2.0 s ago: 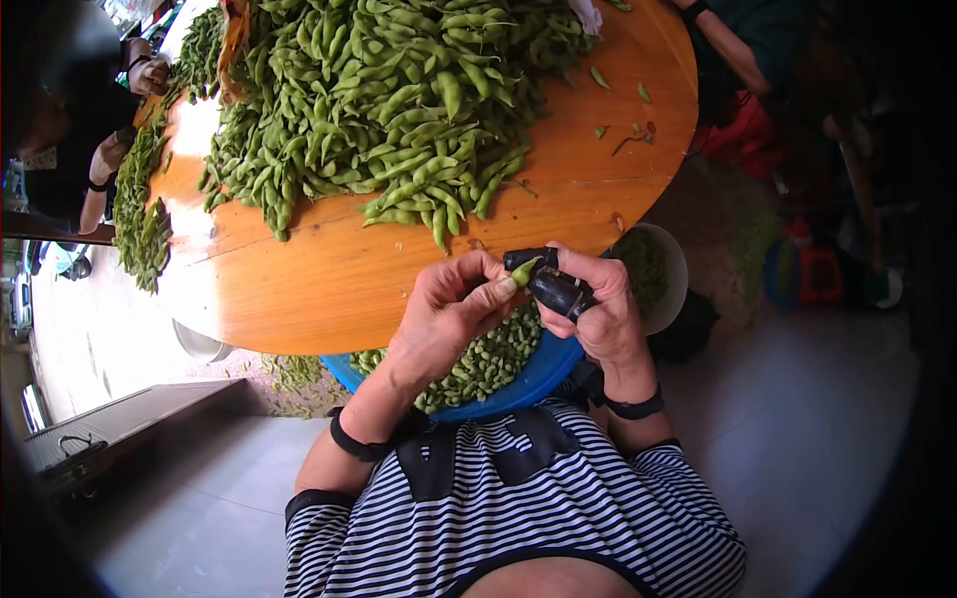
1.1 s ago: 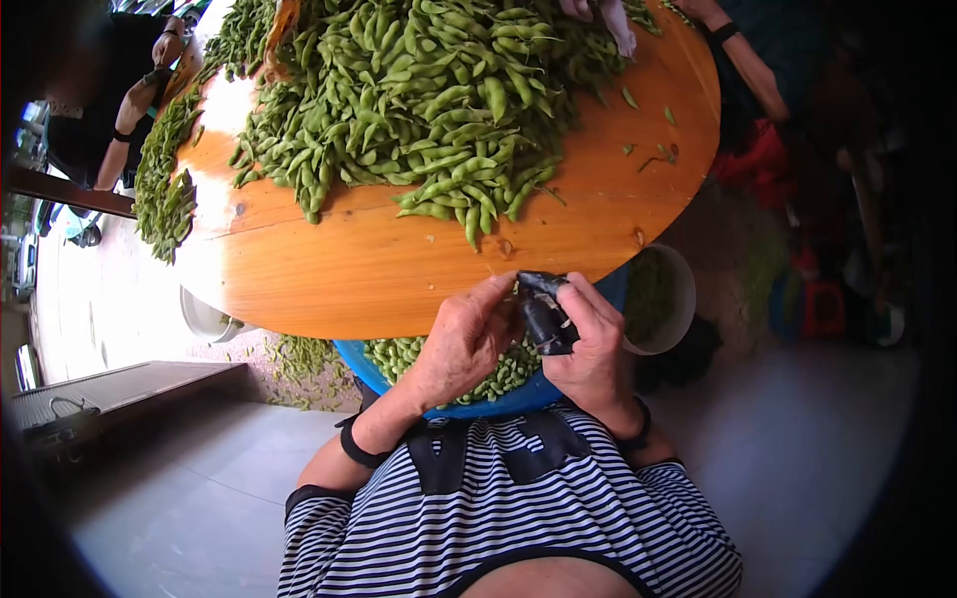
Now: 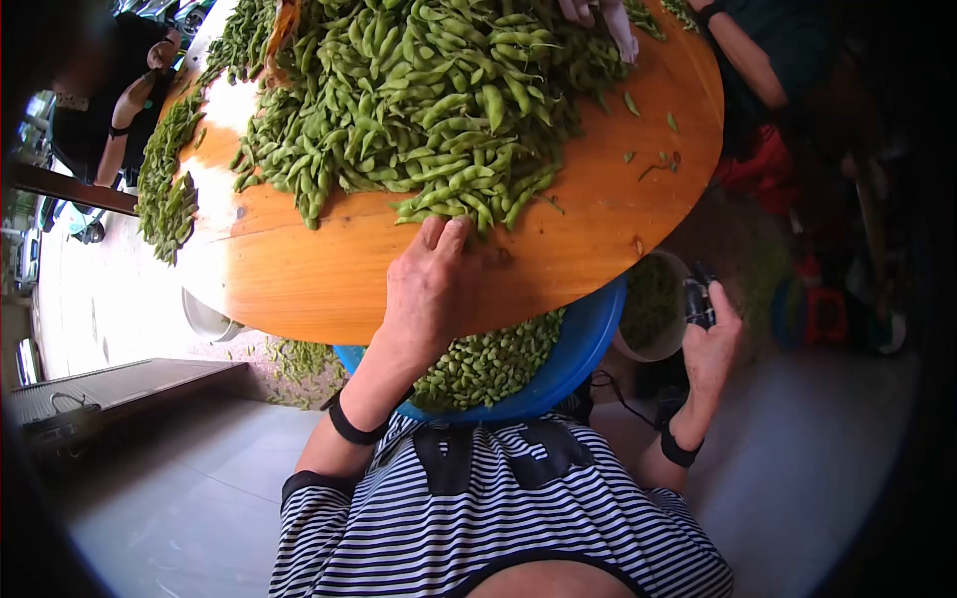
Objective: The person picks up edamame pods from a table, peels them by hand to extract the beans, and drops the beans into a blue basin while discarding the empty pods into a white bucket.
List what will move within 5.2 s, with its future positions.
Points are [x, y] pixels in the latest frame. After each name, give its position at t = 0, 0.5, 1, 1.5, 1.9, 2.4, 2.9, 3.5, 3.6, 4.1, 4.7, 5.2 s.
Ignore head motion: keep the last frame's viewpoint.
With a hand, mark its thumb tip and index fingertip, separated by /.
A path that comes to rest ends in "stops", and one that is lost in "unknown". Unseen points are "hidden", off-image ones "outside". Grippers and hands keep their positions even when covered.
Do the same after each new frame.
green edamame pod: hidden [502, 275] [517, 321] [509, 294] [505, 287] [512, 291] [620, 297] hidden hidden hidden hidden hidden
green edamame pod: [480, 230] [480, 230] [480, 230] [480, 230] [480, 230] [480, 230] [480, 230] [509, 250] [535, 279] [527, 288] [527, 296] [510, 302]
left hand: [466, 253]/[469, 230] [488, 295]/[489, 286] [499, 323]/[504, 324] [504, 301]/[504, 289] [501, 285]/[516, 304] [509, 296]/[531, 292] [524, 341]/[536, 312] [480, 262]/[492, 233] [509, 288]/[511, 276] [504, 290]/[504, 295] [515, 309]/[509, 298] [500, 308]/[512, 297]
right hand: [695, 305]/[700, 280] [551, 311]/[528, 297] [564, 333]/[543, 329] [542, 321]/[536, 307] [531, 322]/[529, 295] [539, 320]/[535, 285] [635, 331]/[636, 307] [601, 307]/[592, 279] [570, 315]/[562, 294] [562, 311]/[553, 313] [552, 333]/[551, 312] [541, 339]/[544, 308]

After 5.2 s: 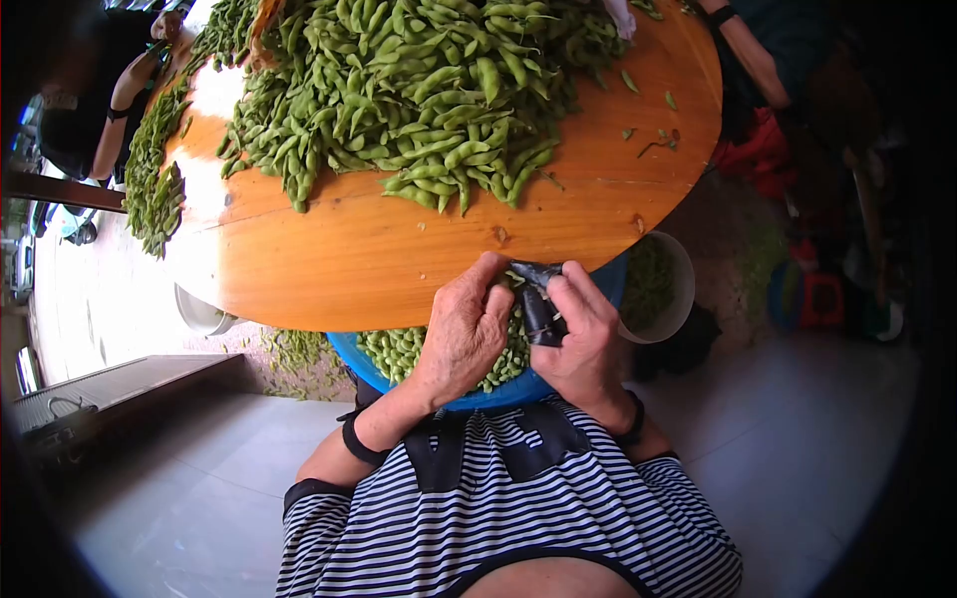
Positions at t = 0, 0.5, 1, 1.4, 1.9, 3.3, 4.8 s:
green edamame pod: hidden hidden hidden [507, 252] [527, 280] [506, 276] hidden
green edamame pod: hidden hidden hidden [422, 214] [422, 214] [422, 214] [528, 266]
left hand: [498, 288]/[510, 277] [421, 220]/[439, 195] [399, 184]/[408, 165] [500, 265]/[500, 257] [507, 283]/[507, 286] [505, 282]/[530, 276] [509, 272]/[512, 263]
right hand: [542, 320]/[545, 286] [721, 314]/[715, 287] [588, 283]/[571, 245] [545, 281]/[522, 242] [567, 301]/[555, 296] [527, 326]/[534, 284] [568, 296]/[562, 276]

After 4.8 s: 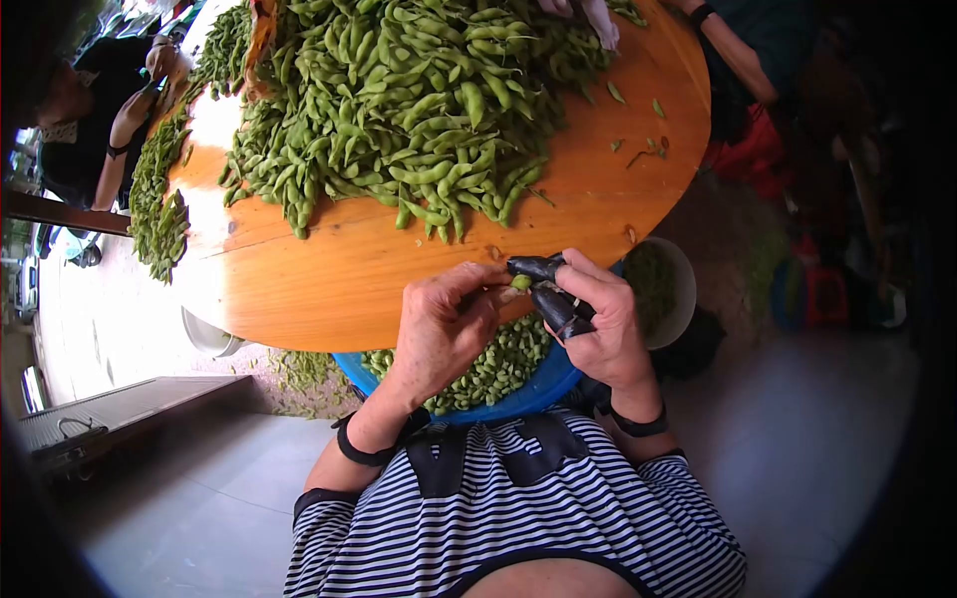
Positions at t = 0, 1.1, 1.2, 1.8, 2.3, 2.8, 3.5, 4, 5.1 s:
green edamame pod: [520, 283] [484, 275] [501, 277] [507, 302] [506, 285] hidden hidden hidden hidden
green edamame pod: hidden hidden hidden hidden hidden hidden [516, 282] [519, 303] [541, 294]
left hand: [502, 290]/[504, 281] [477, 277]/[503, 274] [488, 280]/[507, 273] [489, 288]/[496, 295] [510, 290]/[513, 293] [413, 227]/[430, 204] [514, 294]/[508, 291] [533, 308]/[521, 300] [523, 329]/[543, 322]
right hand: [559, 310]/[553, 291] [546, 304]/[550, 268] [538, 306]/[537, 273] [542, 309]/[525, 283] [542, 315]/[543, 280] [712, 302]/[712, 275] [557, 320]/[547, 292] [555, 321]/[541, 301] [575, 324]/[574, 287]

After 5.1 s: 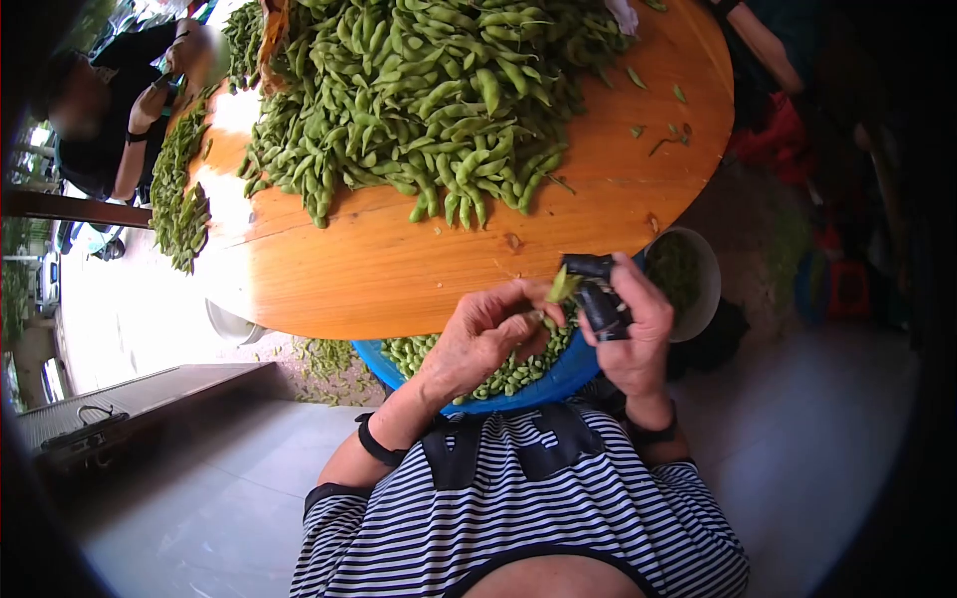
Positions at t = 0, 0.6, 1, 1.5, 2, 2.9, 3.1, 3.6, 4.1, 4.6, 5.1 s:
green edamame pod: hidden hidden [472, 236] [546, 265] [551, 287] hidden hidden hidden hidden hidden hidden
green edamame pod: hidden hidden hidden hidden hidden hidden hidden [557, 268] [561, 314] [549, 293] [541, 280]
left hand: [541, 320]/[561, 313] [409, 218]/[409, 200] [472, 266]/[460, 251] [526, 280]/[525, 268] [542, 304]/[538, 263] [419, 205]/[412, 193] [433, 218]/[425, 210] [526, 299]/[526, 290] [535, 328]/[541, 320] [567, 307]/[549, 282] [539, 288]/[552, 271]
right hand: [594, 315]/[594, 278] [731, 297]/[740, 255] [578, 322]/[556, 287] [576, 312]/[559, 306] [577, 321]/[562, 313] [730, 307]/[738, 274] [685, 301]/[681, 265] [600, 305]/[589, 308] [605, 315]/[578, 313] [588, 339]/[582, 297] [563, 335]/[567, 290]

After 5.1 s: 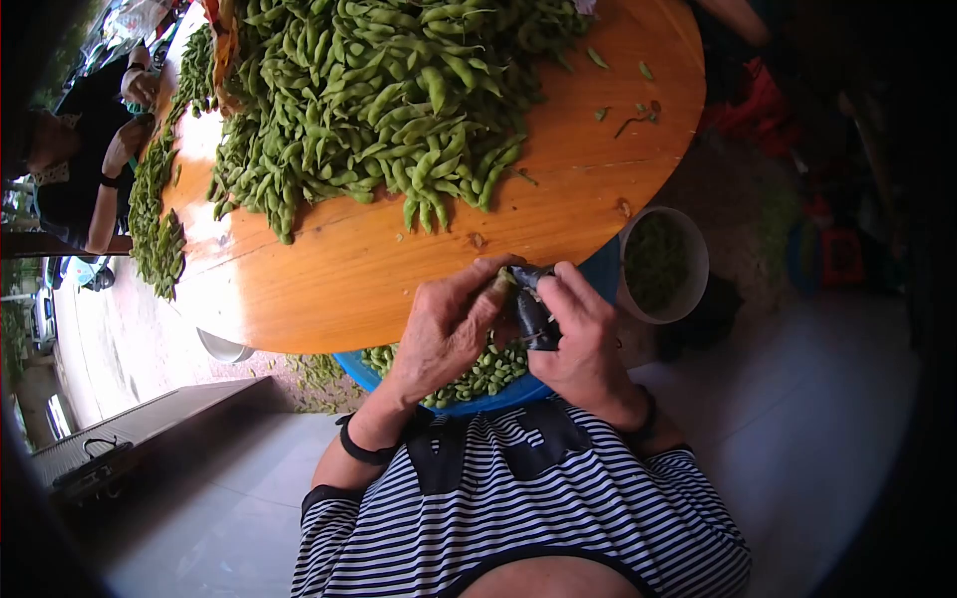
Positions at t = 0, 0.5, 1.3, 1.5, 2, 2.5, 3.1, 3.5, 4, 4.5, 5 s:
green edamame pod: [505, 278] [503, 276] [512, 265] [505, 266] [507, 266] [502, 264] [519, 263] [522, 288] [536, 279] [648, 272] [569, 295]
left hand: [502, 287]/[517, 268] [499, 284]/[518, 251] [506, 279]/[514, 245] [503, 276]/[518, 250] [497, 267]/[519, 265] [497, 266]/[517, 244] [505, 274]/[523, 254] [489, 264]/[515, 269] [533, 297]/[543, 291] [542, 296]/[560, 297] [552, 319]/[576, 307]
right hand: [535, 333]/[533, 287] [516, 329]/[522, 286] [535, 296]/[542, 270] [525, 309]/[533, 279] [539, 309]/[543, 272] [524, 318]/[528, 273] [554, 292]/[536, 279] [586, 286]/[557, 275] [583, 311]/[571, 277] [680, 290]/[666, 277] [597, 292]/[599, 265]

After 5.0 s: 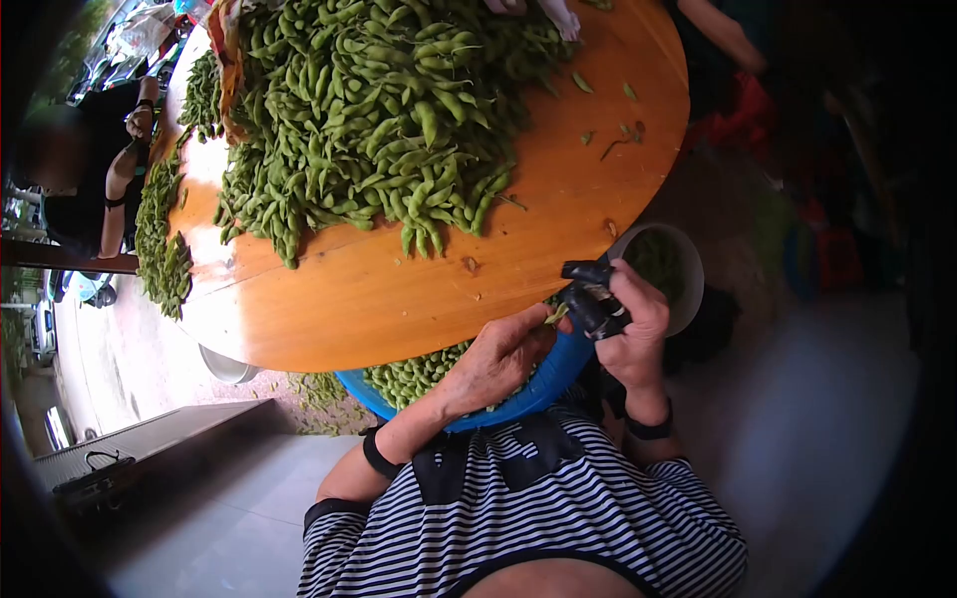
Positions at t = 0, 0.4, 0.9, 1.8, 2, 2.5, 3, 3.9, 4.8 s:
green edamame pod: [556, 312] [676, 259] hidden hidden hidden hidden hidden hidden hidden
green edamame pod: hidden hidden [490, 216] [528, 282] [533, 292] [515, 279] [508, 279] [532, 282] [561, 293]
left hand: [542, 336]/[565, 323] [532, 320]/[551, 292] [475, 235]/[478, 213] [515, 301]/[505, 285] [517, 307]/[516, 280] [503, 304]/[515, 276] [508, 284]/[531, 258] [516, 286]/[531, 292] [542, 304]/[563, 276]
right hand: [582, 308]/[583, 283] [709, 287]/[718, 259] [620, 284]/[603, 260] [568, 296]/[547, 297] [571, 312]/[547, 308] [550, 322]/[544, 291] [517, 331]/[529, 282] [572, 308]/[550, 305] [594, 298]/[575, 296]

